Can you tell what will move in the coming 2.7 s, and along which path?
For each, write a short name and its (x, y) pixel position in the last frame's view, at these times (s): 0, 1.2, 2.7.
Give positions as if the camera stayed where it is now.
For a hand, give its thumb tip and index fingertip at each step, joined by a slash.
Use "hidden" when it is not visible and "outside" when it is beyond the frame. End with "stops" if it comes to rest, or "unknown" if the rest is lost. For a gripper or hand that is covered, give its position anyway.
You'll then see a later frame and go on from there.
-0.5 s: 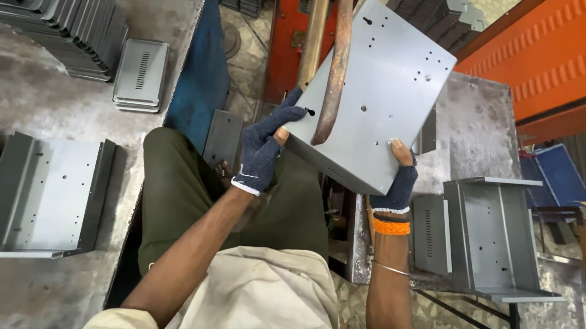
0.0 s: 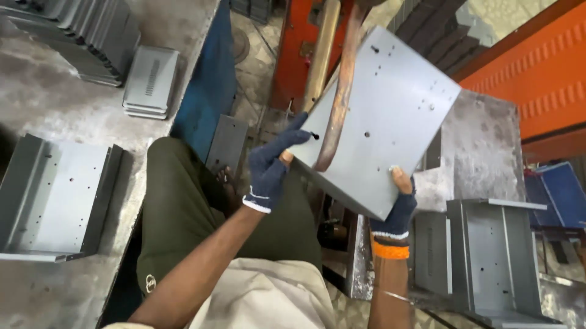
grey sheet-metal enclosure with holes and vent slots: (375, 123) (332, 135) (321, 120)
hammer with wooden handle: hidden (379, 218) (305, 210)
left hand: (297, 147)/(310, 136) (297, 134)/(294, 132) (282, 143)/(282, 130)
right hand: (397, 169)/(401, 159) (378, 224)/(380, 231) (301, 228)/(312, 193)

